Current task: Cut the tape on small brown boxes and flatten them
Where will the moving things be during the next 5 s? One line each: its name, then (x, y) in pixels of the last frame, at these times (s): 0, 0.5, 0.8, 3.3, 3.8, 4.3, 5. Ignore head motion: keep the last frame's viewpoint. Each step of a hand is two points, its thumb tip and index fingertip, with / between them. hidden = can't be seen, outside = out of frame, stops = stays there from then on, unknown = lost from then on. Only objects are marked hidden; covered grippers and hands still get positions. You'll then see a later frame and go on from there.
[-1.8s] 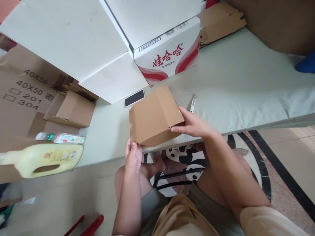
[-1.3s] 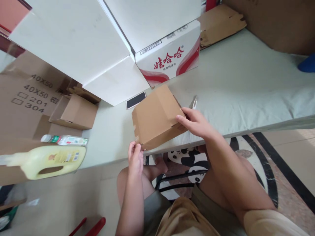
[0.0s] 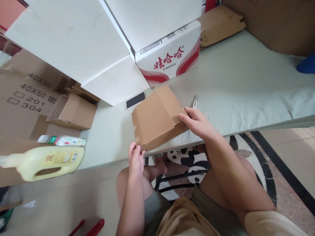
small brown cardboard box: (158, 117) (158, 117) (157, 117) (163, 123) (182, 116) (194, 16) (183, 53)
left hand: (140, 145)/(138, 147) (137, 145)/(136, 146) (136, 145)/(136, 145) (135, 146)/(142, 136) (126, 141)/(126, 133) (131, 138)/(135, 135) (120, 148)/(125, 146)

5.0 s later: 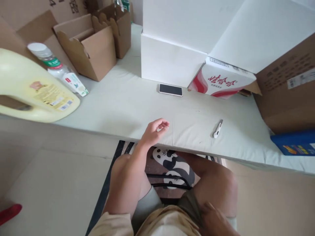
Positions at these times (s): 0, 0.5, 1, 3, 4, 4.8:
left hand: (168, 127)/(169, 127) (164, 126)/(165, 126) (163, 125)/(165, 125) (161, 127)/(160, 130) (158, 133)/(160, 135) (145, 151)/(146, 154)

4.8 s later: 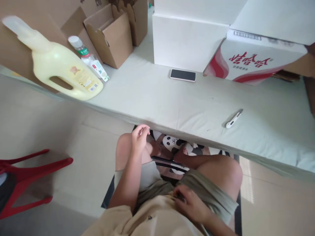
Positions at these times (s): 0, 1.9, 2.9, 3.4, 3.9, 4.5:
small brown cardboard box: (110, 37) (110, 37) (110, 37) (121, 42) (186, 100) (182, 104)
left hand: (148, 128)/(149, 130) (166, 154)/(169, 159) (121, 83)/(121, 86) (118, 83)/(121, 88) (145, 82)/(160, 78) (166, 82)/(168, 86)
right hand: (176, 197)/(173, 193) (199, 189)/(197, 181) (116, 60)/(115, 46) (122, 43)/(132, 51) (204, 99)/(207, 87) (207, 101)/(205, 100)

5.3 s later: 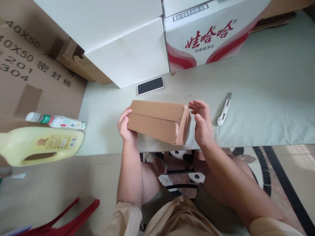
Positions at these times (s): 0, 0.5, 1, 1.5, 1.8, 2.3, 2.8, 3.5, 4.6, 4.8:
small brown cardboard box: (158, 122) (146, 103) (166, 106) (157, 117) (156, 117) (159, 117) (179, 122) (177, 121) (180, 121) (181, 121)
white utility knife: (224, 109) (224, 109) (224, 109) (224, 109) (224, 107) (195, 109) (189, 115) (178, 126) (214, 156) (205, 140)
left hand: (125, 118)/(130, 112) (135, 109)/(141, 108) (148, 119)/(154, 121) (145, 123)/(158, 118) (141, 125)/(153, 118) (141, 128)/(154, 120) (170, 142)/(176, 127) (176, 142)/(180, 130) (173, 143)/(177, 130) (171, 142)/(176, 130)
right hand: (196, 114)/(192, 104) (175, 128)/(170, 119) (181, 129)/(174, 113) (170, 136)/(163, 124) (210, 113)/(212, 109) (192, 119)/(198, 119) unknown

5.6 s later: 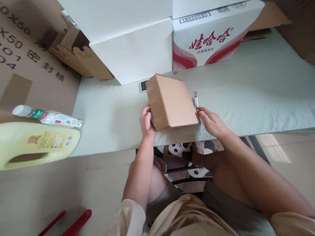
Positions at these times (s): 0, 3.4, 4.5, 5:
small brown cardboard box: (171, 102) (166, 92) (195, 105) outside
left hand: (150, 111)/(154, 109) (133, 101)/(141, 99) (142, 105)/(144, 103) (153, 108)/(154, 108)
right hand: (197, 112)/(195, 114) (210, 104)/(203, 104) (219, 115)/(214, 115) outside

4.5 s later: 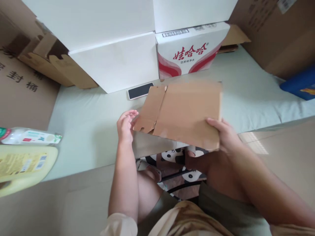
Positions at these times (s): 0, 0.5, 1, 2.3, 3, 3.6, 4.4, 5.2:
small brown cardboard box: (182, 115) (312, 52) (229, 40) (229, 40) (229, 40) (229, 40) hidden hidden
small brown cardboard box: (74, 72) (74, 72) (74, 72) (63, 84) (153, 120) (152, 119) (151, 123) (151, 122)
left hand: (131, 115)/(134, 112) (143, 116)/(144, 116) (142, 114)/(142, 115) (103, 133)/(97, 129) (116, 132)/(119, 113) (117, 124)/(130, 123) (118, 122)/(128, 120) (122, 119)/(124, 113)
right hand: (206, 120)/(201, 120) (276, 89)/(276, 94) (201, 106)/(206, 111) (72, 99)/(69, 97) (171, 118)/(165, 111) (173, 118)/(167, 124) (177, 119)/(167, 119) (178, 119)/(167, 119)

